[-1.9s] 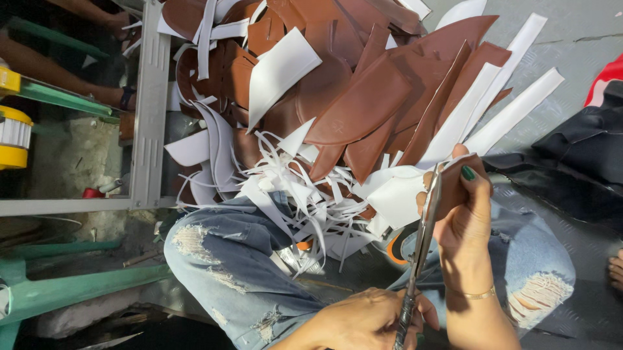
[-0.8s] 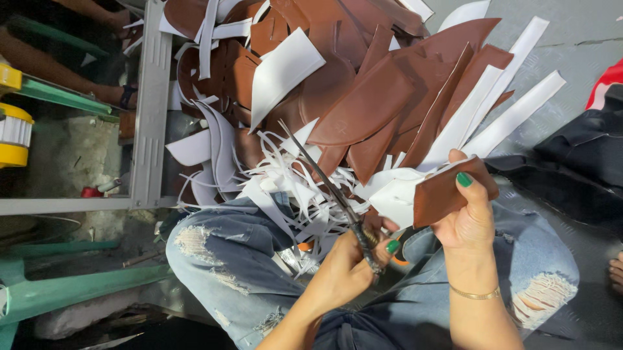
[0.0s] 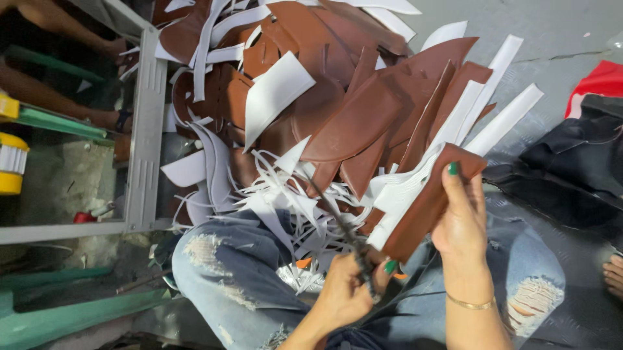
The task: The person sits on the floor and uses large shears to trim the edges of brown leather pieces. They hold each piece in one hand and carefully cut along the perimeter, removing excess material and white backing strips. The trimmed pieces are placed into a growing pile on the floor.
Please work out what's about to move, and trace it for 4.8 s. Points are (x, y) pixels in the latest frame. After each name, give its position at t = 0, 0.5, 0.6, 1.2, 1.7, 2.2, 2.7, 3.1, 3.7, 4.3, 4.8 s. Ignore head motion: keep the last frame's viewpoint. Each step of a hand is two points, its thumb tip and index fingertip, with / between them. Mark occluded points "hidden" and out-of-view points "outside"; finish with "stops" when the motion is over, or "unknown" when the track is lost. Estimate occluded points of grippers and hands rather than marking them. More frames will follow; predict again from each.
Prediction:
large metal shears: (347, 236) (329, 257) (347, 249) (380, 288) (383, 281) (369, 274) (343, 280) (329, 242) (342, 267) (356, 294) (367, 291)
brown leather piece with white backing: (426, 199) (488, 185) (491, 185) (477, 178) (460, 182) (433, 181) (384, 180) (377, 199) (414, 195) (414, 200) (426, 197)
left hand: (388, 265)/(384, 270) (360, 300)/(365, 300) (358, 305)/(369, 301) outside/(364, 332) outside/(376, 330) (339, 333)/(361, 326) (315, 337)/(326, 325) (339, 293)/(340, 291) (318, 322)/(326, 309) (320, 346)/(326, 333) (339, 346)/(355, 343)
right hand: (451, 169)/(451, 152) (524, 164)/(512, 166) (523, 166)/(517, 163) (492, 182)/(525, 159) (468, 181)/(490, 158) (444, 176)/(459, 161) (395, 180)/(406, 161) (381, 190)/(390, 160) (419, 183)/(424, 152) (418, 194)/(432, 161) (430, 187)/(455, 157)

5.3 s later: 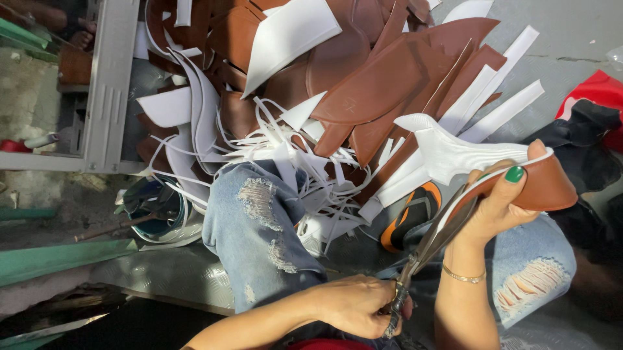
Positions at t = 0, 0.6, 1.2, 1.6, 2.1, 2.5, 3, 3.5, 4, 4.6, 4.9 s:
large metal shears: (414, 264) (424, 263) (418, 264) (427, 258) (433, 260) (430, 255) (437, 254) (403, 255) (405, 250) (411, 255) (416, 243)
brown leather piece with white backing: (496, 177) (496, 177) (493, 173) (480, 171) (482, 170) (487, 158) (482, 157) (459, 164) (464, 153) stops
left hand: (392, 328)/(401, 313) (404, 333)/(412, 320) (395, 322)/(408, 320) (408, 327)/(417, 314) (413, 324)/(426, 325) (412, 326)/(424, 318) (423, 327)/(432, 322) (376, 311)/(386, 300) (383, 318)/(388, 308) (388, 322)/(404, 323) (402, 315)/(411, 306)
right hand: (514, 171)/(532, 151) (523, 170)/(530, 149) (522, 169)/(511, 144) (505, 175)/(489, 149) (521, 173)/(478, 169) (500, 165)/(474, 173) (497, 171)/(461, 183) (506, 144)/(479, 123) (500, 144)/(493, 123) (502, 146)/(493, 126) (490, 146)/(481, 133)

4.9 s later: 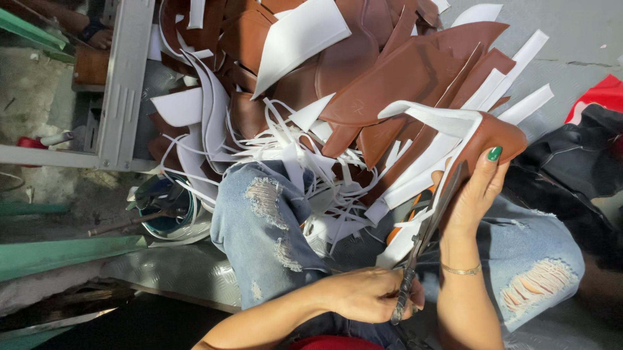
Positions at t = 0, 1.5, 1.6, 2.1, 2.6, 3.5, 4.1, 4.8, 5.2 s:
large metal shears: (421, 243) (374, 201) (370, 196) (381, 201) (389, 202) (399, 192) (401, 183) (387, 181) (388, 185)
brown leather piece with white backing: (469, 156) (411, 115) (411, 101) (438, 78) (448, 79) (455, 79) (444, 81) (443, 53) (457, 69)
left hand: (407, 314)/(415, 305) (360, 250)/(371, 247) (357, 244)/(369, 241) (363, 250)/(356, 246) (370, 246)/(381, 240) (380, 241)/(397, 237) (387, 229)/(401, 228) (374, 227)/(366, 223) (374, 228)/(359, 219)
right hand: (496, 149)/(487, 135) (441, 69)/(413, 73) (441, 69)/(421, 60) (477, 60)/(479, 39) (483, 62)/(484, 46) (488, 69)/(501, 43) (474, 76)/(477, 57) (456, 74)/(462, 42) (471, 72)/(488, 40)

